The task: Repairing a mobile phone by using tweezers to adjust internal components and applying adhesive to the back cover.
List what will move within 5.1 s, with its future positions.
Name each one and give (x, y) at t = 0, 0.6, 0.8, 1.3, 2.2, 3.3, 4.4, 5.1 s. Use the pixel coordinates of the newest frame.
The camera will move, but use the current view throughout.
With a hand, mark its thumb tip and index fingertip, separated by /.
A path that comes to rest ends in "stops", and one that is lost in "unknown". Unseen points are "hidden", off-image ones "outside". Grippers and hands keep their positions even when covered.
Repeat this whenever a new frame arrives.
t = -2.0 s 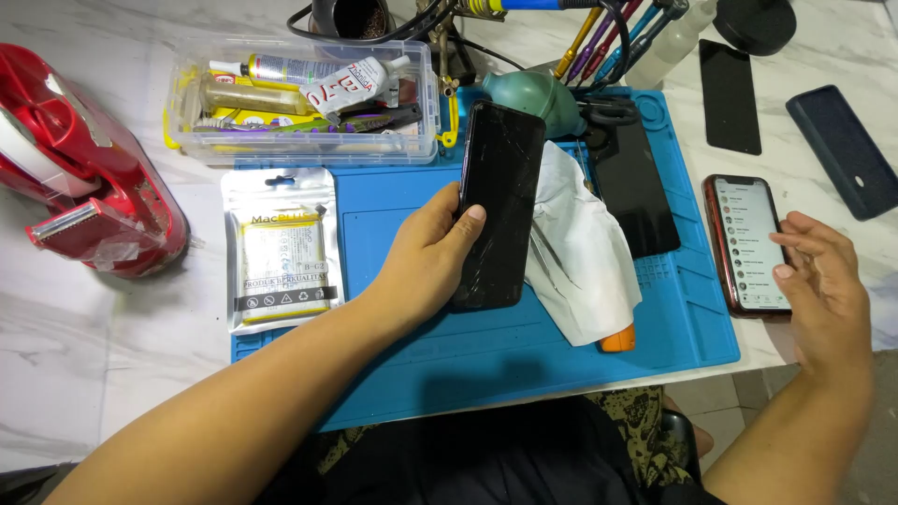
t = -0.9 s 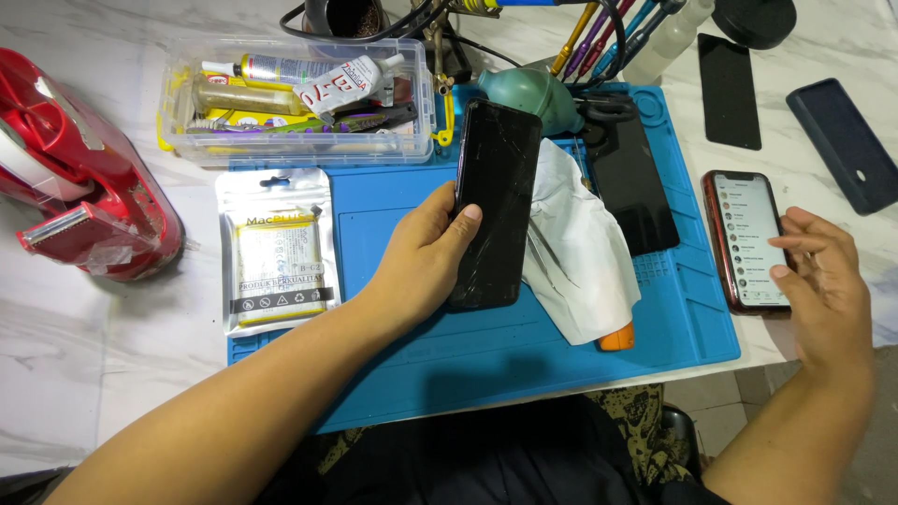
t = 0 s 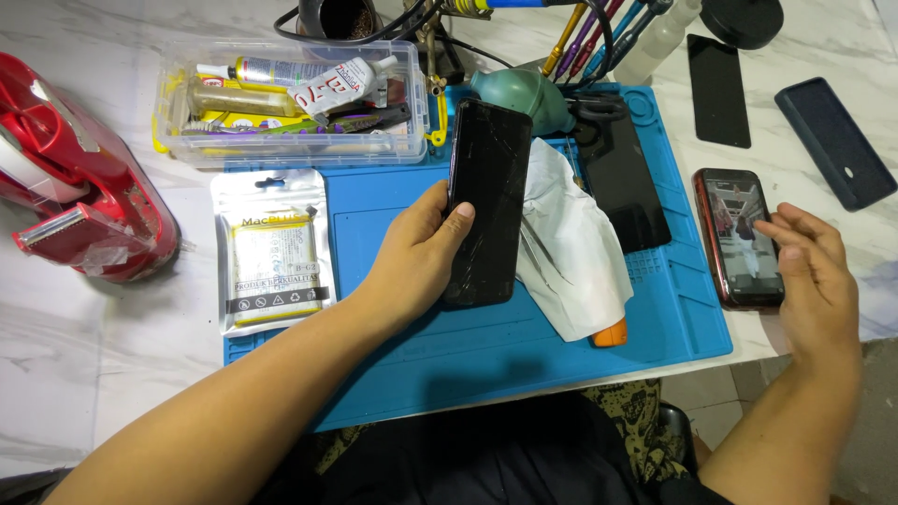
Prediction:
right hand: (789, 241)/(763, 226) (790, 246)/(775, 220) (792, 247)/(779, 221) (797, 246)/(787, 218) (799, 243)/(787, 215) (839, 255)/(789, 216) stops

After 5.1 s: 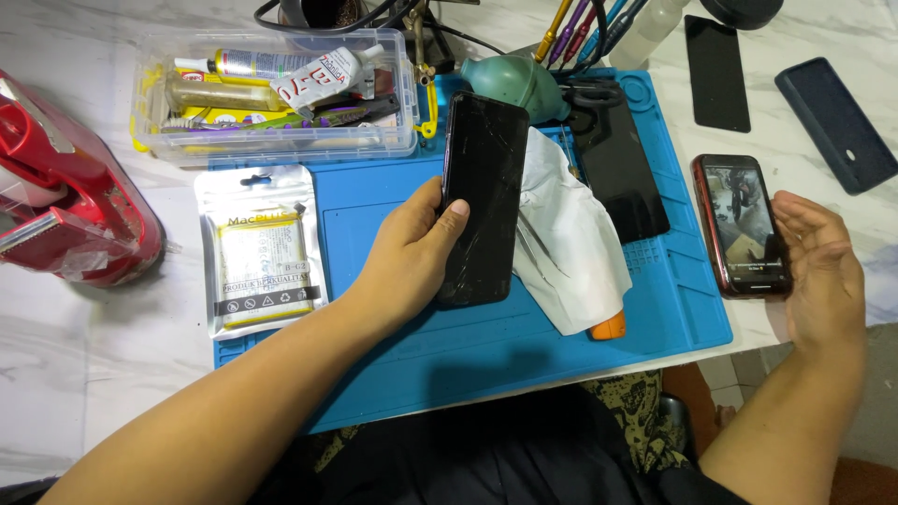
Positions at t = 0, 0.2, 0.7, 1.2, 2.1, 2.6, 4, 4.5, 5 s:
maroon phone with cracked screen: (481, 199) (481, 200) (482, 201) (482, 201) (483, 201) (482, 202) (481, 201) (477, 188) (418, 181)
left hand: (463, 202)/(458, 225) (461, 204)/(452, 228) (460, 205)/(457, 228) (462, 203)/(463, 223) (462, 203)/(461, 225) (462, 205)/(451, 230) (462, 204)/(458, 225) (461, 203)/(465, 169) (371, 155)/(465, 154)
right hand: (843, 245)/(788, 202) (843, 245)/(785, 203) (831, 239)/(770, 213) (844, 235)/(789, 216) (846, 238)/(784, 217) (847, 244)/(776, 224) (844, 245)/(788, 213) stops

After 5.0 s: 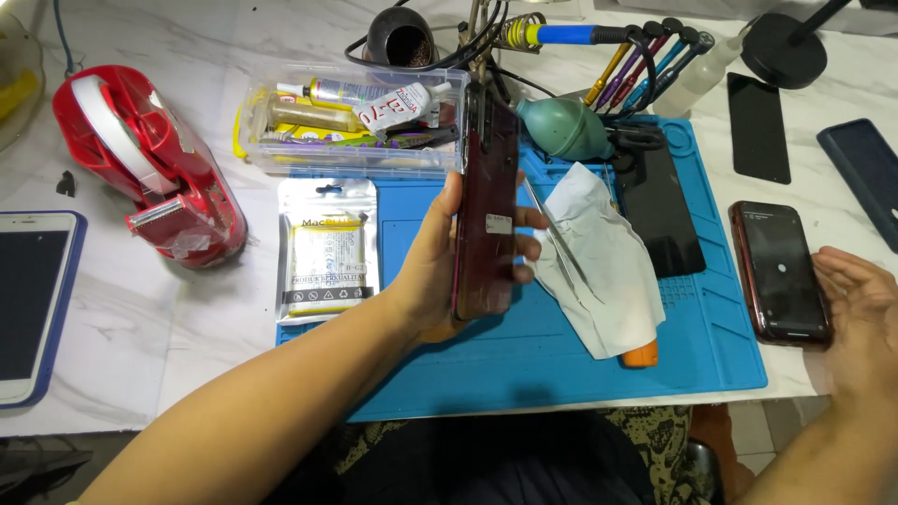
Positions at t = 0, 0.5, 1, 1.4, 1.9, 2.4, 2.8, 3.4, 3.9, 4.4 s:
maroon phone with cracked screen: (485, 202) (496, 206) (495, 209) (509, 212) (517, 218) (522, 220) (525, 231) (524, 231) (502, 241) (540, 251)
left hand: (451, 177)/(527, 182) (452, 174)/(531, 169) (408, 172)/(509, 162) (429, 173)/(526, 166) (531, 213)/(548, 198) (539, 220)/(553, 200) (515, 200)/(553, 206) (482, 183)/(559, 199) (477, 181)/(526, 198) (540, 241)/(540, 172)

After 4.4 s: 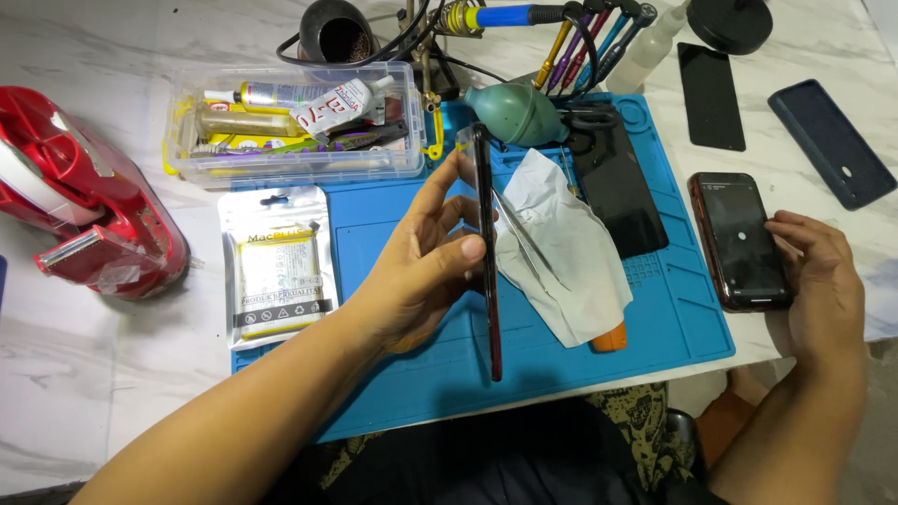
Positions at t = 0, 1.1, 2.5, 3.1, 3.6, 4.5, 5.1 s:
left hand: (480, 242)/(482, 165) (484, 228)/(467, 163) (480, 222)/(464, 162) (479, 221)/(459, 162) (480, 222)/(464, 164) (479, 220)/(463, 162) (477, 214)/(468, 169)
right hand: (829, 254)/(771, 234) (821, 245)/(764, 230) (810, 245)/(771, 219) (819, 249)/(766, 221) (808, 243)/(789, 248) (773, 297)/(807, 237) (711, 254)/(776, 208)

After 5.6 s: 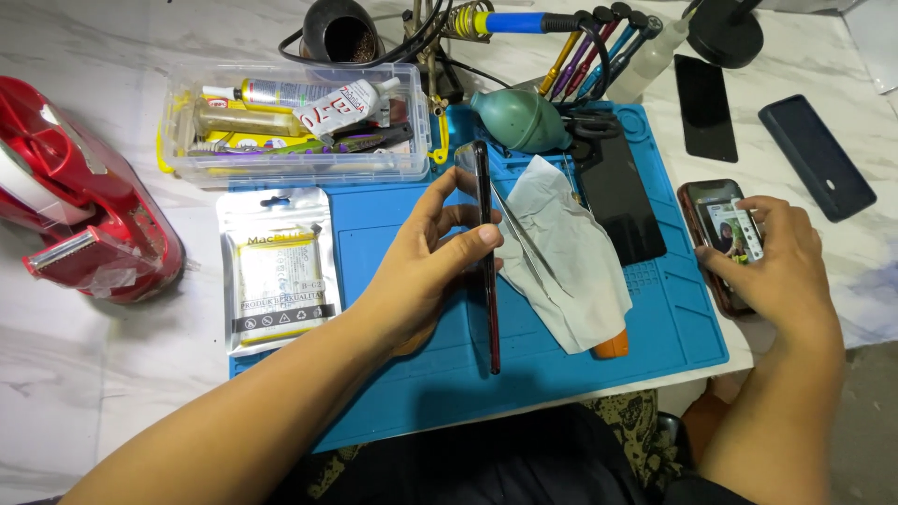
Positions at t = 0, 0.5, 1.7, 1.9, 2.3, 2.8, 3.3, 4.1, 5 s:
maroon phone with cracked screen: (483, 257) (478, 274) (496, 288) (496, 288) (496, 295) stops
curved metal tweezers: (523, 234) (523, 234) (682, 178) (680, 255) (641, 294) (661, 306) (690, 271) (688, 216) (679, 313)
left hand: (494, 232)/(484, 187) (493, 243)/(475, 183) (496, 236)/(517, 215) (497, 237)/(519, 219) (496, 236)/(518, 225) (501, 233)/(517, 215) (501, 232)/(515, 221) stops
right hand: (706, 255)/(741, 205) (614, 256)/(614, 216) (630, 203)/(643, 182) (663, 257)/(681, 235) (625, 298)/(644, 261) (628, 300)/(640, 277) (630, 258)/(638, 236) (640, 228)/(653, 204) (621, 297)/(644, 276)

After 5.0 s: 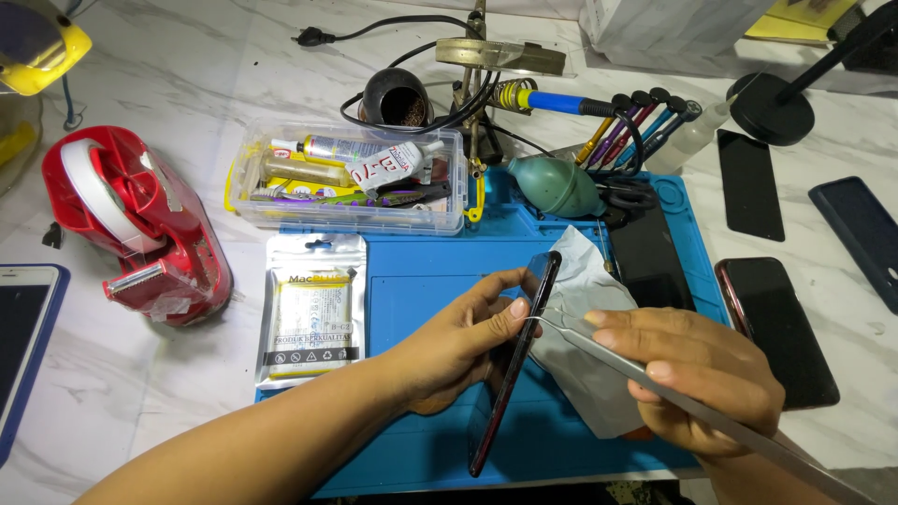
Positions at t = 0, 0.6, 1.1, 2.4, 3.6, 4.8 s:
curved metal tweezers: (695, 407) (713, 300) (732, 339) (736, 332) (731, 398) (741, 383)
left hand: (523, 301)/(542, 288) (529, 313)/(549, 293) stops
right hand: (634, 381)/(657, 364) (668, 313)/(672, 287) (676, 327)/(695, 317) (687, 336)/(699, 307) (675, 368)/(700, 356) (692, 358)/(716, 349)

